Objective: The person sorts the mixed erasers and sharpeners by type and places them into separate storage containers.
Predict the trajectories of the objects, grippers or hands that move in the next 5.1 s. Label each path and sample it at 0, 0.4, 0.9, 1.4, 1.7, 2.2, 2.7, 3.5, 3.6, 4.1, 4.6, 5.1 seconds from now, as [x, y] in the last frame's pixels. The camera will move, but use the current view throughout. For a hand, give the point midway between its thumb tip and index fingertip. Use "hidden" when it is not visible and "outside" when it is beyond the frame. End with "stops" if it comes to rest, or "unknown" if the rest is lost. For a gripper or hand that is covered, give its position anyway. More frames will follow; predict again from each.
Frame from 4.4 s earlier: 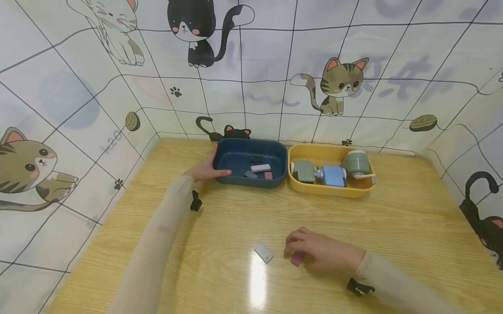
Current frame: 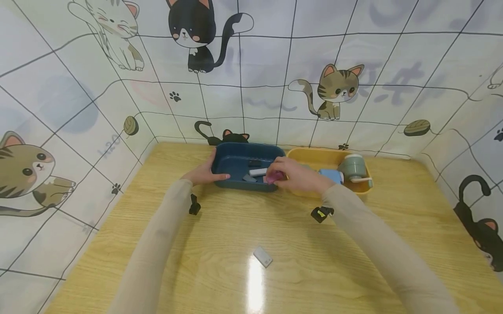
magenta eraser: [274, 176] [272, 172] [267, 164] [259, 159] [255, 159] [254, 150] [250, 149] [245, 167] stops
right hand: [274, 181] [272, 176] [267, 168] [259, 163] [255, 162] [255, 153] [253, 151] [251, 156] [252, 156] [255, 161] [255, 166] [253, 172]

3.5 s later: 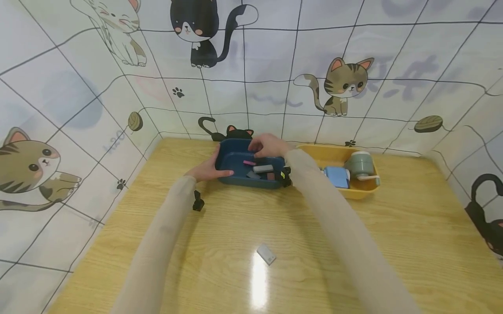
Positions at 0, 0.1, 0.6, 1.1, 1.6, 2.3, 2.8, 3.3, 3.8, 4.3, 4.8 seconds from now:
right hand: [255, 153] [256, 153] [259, 158] [259, 163] [256, 170] [263, 182] [267, 191] [271, 197] [274, 207] [275, 215] [275, 226]

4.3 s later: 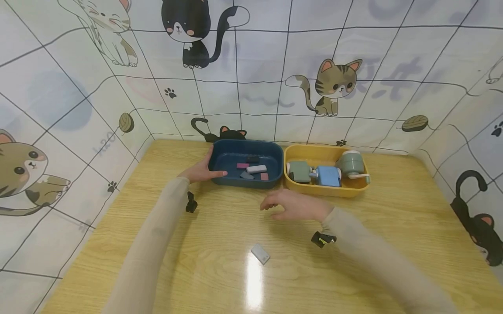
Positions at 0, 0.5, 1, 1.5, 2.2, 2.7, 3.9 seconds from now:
flat white eraser: [260, 254] [260, 254] [260, 254] [260, 254] [260, 253] [259, 253] [258, 237]
right hand: [269, 214] [269, 225] [265, 240] [259, 249] [257, 260] [257, 260] [256, 243]

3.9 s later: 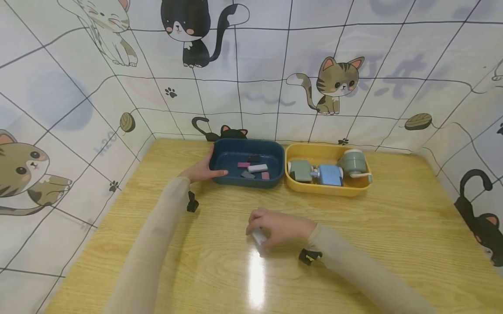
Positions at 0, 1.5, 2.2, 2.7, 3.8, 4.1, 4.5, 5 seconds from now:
flat white eraser: [259, 237] [252, 199] [250, 180] [249, 170] [239, 177] stops
right hand: [257, 243] [250, 203] [247, 186] [246, 173] [246, 166] [250, 168] [261, 170] [270, 176]

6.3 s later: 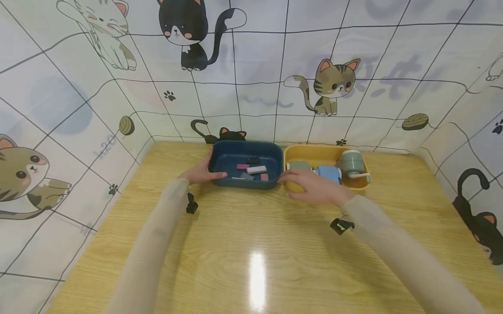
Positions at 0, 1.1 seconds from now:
right hand: [285, 188] [302, 184]

